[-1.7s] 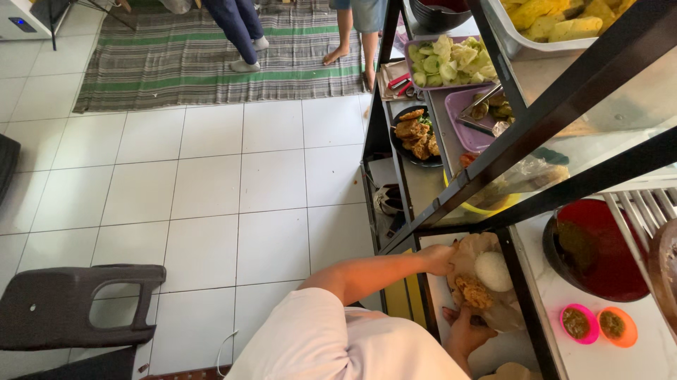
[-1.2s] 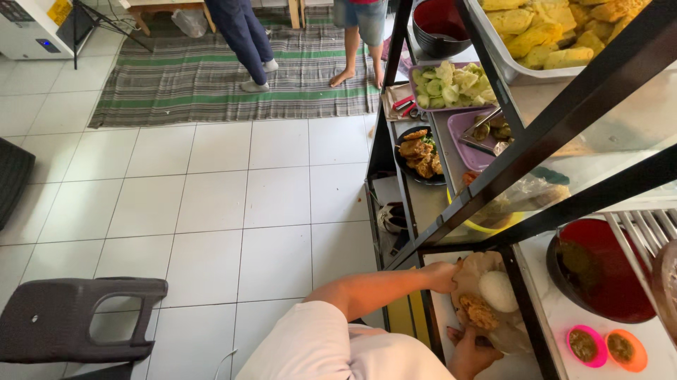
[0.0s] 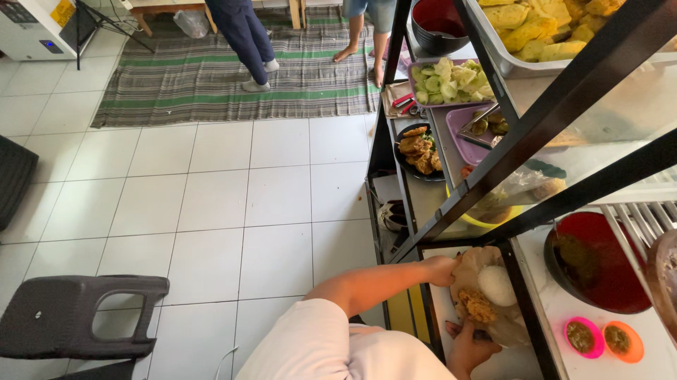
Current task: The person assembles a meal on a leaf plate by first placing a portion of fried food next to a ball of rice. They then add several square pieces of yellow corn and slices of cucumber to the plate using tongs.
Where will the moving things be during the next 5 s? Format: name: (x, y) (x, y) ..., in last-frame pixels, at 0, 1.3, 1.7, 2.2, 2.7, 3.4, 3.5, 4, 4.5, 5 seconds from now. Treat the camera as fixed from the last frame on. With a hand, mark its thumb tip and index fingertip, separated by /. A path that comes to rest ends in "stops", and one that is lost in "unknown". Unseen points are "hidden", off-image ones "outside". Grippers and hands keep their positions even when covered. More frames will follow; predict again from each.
left hand: (457, 279)/(465, 252) (451, 281)/(460, 253) (451, 280)/(461, 253) (453, 280)/(461, 252) (452, 280)/(463, 254) (455, 279)/(463, 253) (451, 280)/(457, 264) (450, 278)/(461, 250) (449, 282)/(455, 265) (433, 283)/(440, 267)
right hand: (469, 318)/(491, 331) (467, 317)/(487, 331) (467, 318)/(488, 329) (467, 316)/(487, 330) (467, 316)/(487, 330) (468, 317)/(487, 331) (469, 317)/(487, 331) (468, 313)/(486, 327) (462, 331)/(463, 332) (457, 325)/(453, 339)

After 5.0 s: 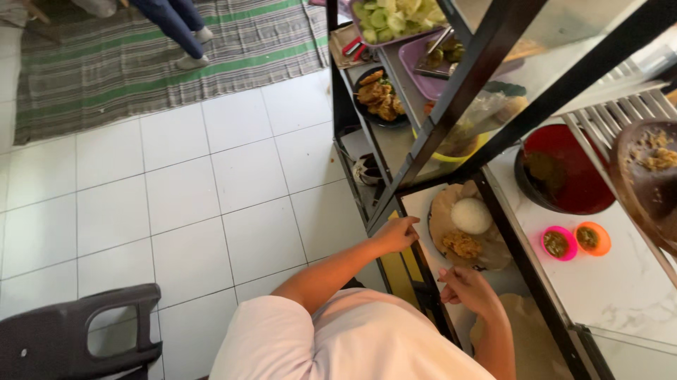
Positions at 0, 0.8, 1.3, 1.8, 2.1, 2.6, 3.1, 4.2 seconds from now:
scalloped brown paper-lined plate: (524, 338) (524, 338) (524, 338) (524, 338) (524, 338) (550, 338) (520, 308) (347, 170)
left hand: (414, 234)/(418, 218) (392, 231)/(402, 222) (407, 228)/(413, 222) (421, 232)/(436, 222) (431, 252)/(447, 234) (428, 247)/(440, 240) (431, 258)/(438, 255) (341, 208)/(357, 198)
right hand: (443, 268)/(441, 282) (424, 262)/(427, 277) (432, 261)/(429, 266) (480, 299)/(488, 300) (459, 282)/(475, 274) (493, 337)/(515, 325) (465, 335)/(479, 319) (364, 224)/(374, 208)

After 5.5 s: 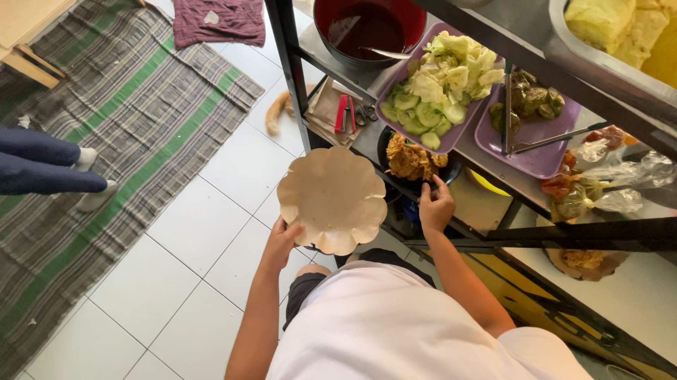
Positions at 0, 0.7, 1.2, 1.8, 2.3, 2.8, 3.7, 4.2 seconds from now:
scalloped brown paper-lined plate: (332, 199) (321, 175) (325, 191) (330, 176) (332, 174) (323, 172) (323, 189) (320, 204)
metal tongs with green tips: (540, 118) (540, 118) (540, 118) (540, 118) (504, 116) (537, 130) (478, 181) (447, 248)
left hand: (301, 224)/(303, 211) (287, 184)/(301, 168) (299, 188)/(310, 184) (302, 181)/(311, 179) (302, 181)/(312, 175) (296, 183)/(308, 172) (295, 190)/(306, 187) (293, 203)/(302, 198)
right hand: (424, 185)/(433, 176) (387, 192)/(383, 185) (361, 208)/(370, 206) (421, 172)/(434, 172) (491, 133)/(504, 132) (516, 149)/(521, 160) (454, 204)/(447, 222) (405, 243)/(451, 234)

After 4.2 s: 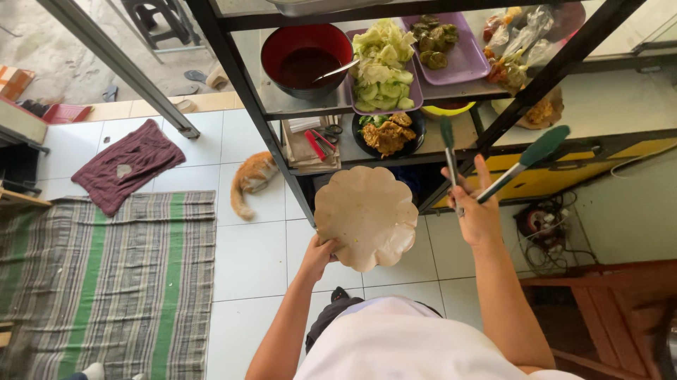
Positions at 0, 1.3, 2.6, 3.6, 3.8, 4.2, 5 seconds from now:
scalloped brown paper-lined plate: (366, 217) (371, 202) (367, 199) (385, 168) (375, 166) (374, 164) (471, 190)
metal tongs with green tips: (484, 169) (453, 146) (419, 85) outside outside outside (549, 192)
left hand: (337, 239)/(338, 231) (340, 223)/(343, 213) (337, 217)/(341, 209) (347, 194)/(349, 185) (342, 192)/(344, 184) (341, 190)/(343, 181) (424, 205)/(424, 198)
right hand: (458, 187)/(479, 158) (459, 168)/(459, 173) (422, 100)/(447, 80) unknown

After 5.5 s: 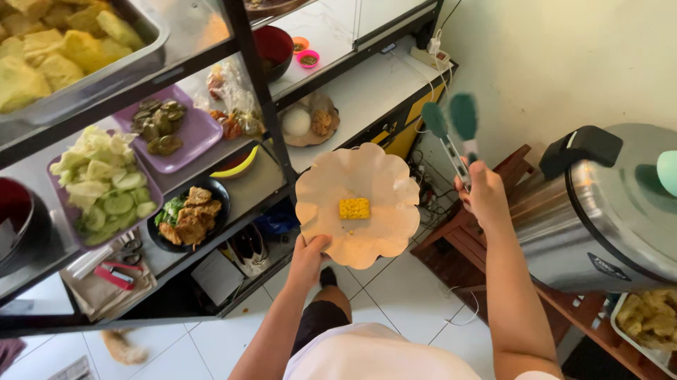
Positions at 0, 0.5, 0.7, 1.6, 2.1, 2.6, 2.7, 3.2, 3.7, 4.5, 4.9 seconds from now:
scalloped brown paper-lined plate: (358, 205) (427, 115) (431, 74) outside outside outside outside outside outside (363, 69) (313, 146)
metal tongs with green tips: (460, 150) (357, 114) (370, 66) outside (392, 13) (385, 17) (383, 18) (388, 19) (395, 18) (325, 116) (339, 203)
square yellow food piece: (354, 209) (419, 116) (419, 86) (446, 7) (430, 16) (421, 18) (420, 19) (426, 20) (434, 17) (366, 99) (328, 174)
left hand: (327, 236)/(324, 226) (389, 130)/(389, 123) (397, 91)/(396, 88) (432, 8)/(427, 9) (418, 19)/(414, 16) (410, 22)/(405, 22) (409, 24)/(403, 24) (414, 23)/(404, 28) (422, 23)/(415, 25) (356, 112)/(345, 114) (323, 193)/(319, 192)
right hand: (477, 162)/(451, 177) (444, 105)/(419, 112) (448, 56)/(440, 54) outside outside outside outside outside outside (365, 42)/(360, 63) (321, 158)/(319, 189)

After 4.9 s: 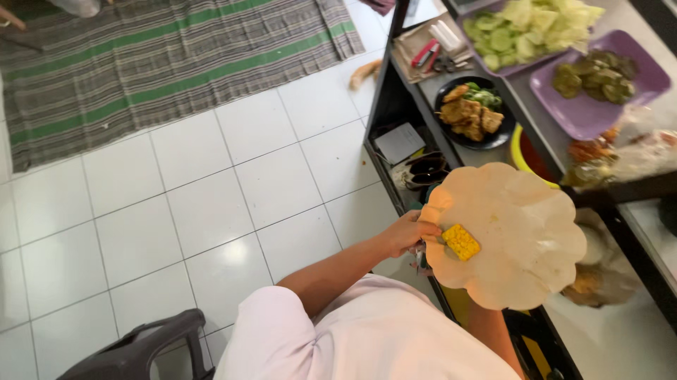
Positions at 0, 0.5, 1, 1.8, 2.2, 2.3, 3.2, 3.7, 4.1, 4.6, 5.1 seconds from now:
scalloped brown paper-lined plate: (502, 234) (426, 165) (378, 121) (300, 70) (326, 30) (337, 36) (405, 74) (404, 76) (401, 66) (396, 65) (386, 69)
metal tongs with green tips: (421, 237) (358, 178) (367, 136) (382, 69) (407, 41) (437, 43) outside outside outside (407, 41) (392, 33)
square yellow food piece: (461, 242) (399, 185) (363, 147) (293, 91) (312, 50) (321, 54) (381, 82) (380, 84) (377, 75) (367, 74) (357, 75)
square yellow food piece: hidden hidden hidden hidden hidden hidden outside outside outside (376, 22) (359, 25)
left hand: (439, 230)/(442, 228) (378, 180)/(379, 176) (343, 153)/(347, 149) (276, 94)/(281, 94) (294, 49)/(302, 52) (304, 50)/(312, 53) (366, 56)/(379, 69) (364, 58)/(378, 74) (359, 48)/(374, 64) (346, 39)/(366, 60) (335, 32)/(357, 58)
right hand: (482, 231)/(444, 221) (401, 163)/(385, 165) (378, 142)/(373, 154) (384, 79)/(385, 83) (399, 57)/(417, 50) (429, 64)/(454, 51) outside outside outside (416, 57)/(432, 37) (404, 49)/(409, 25)

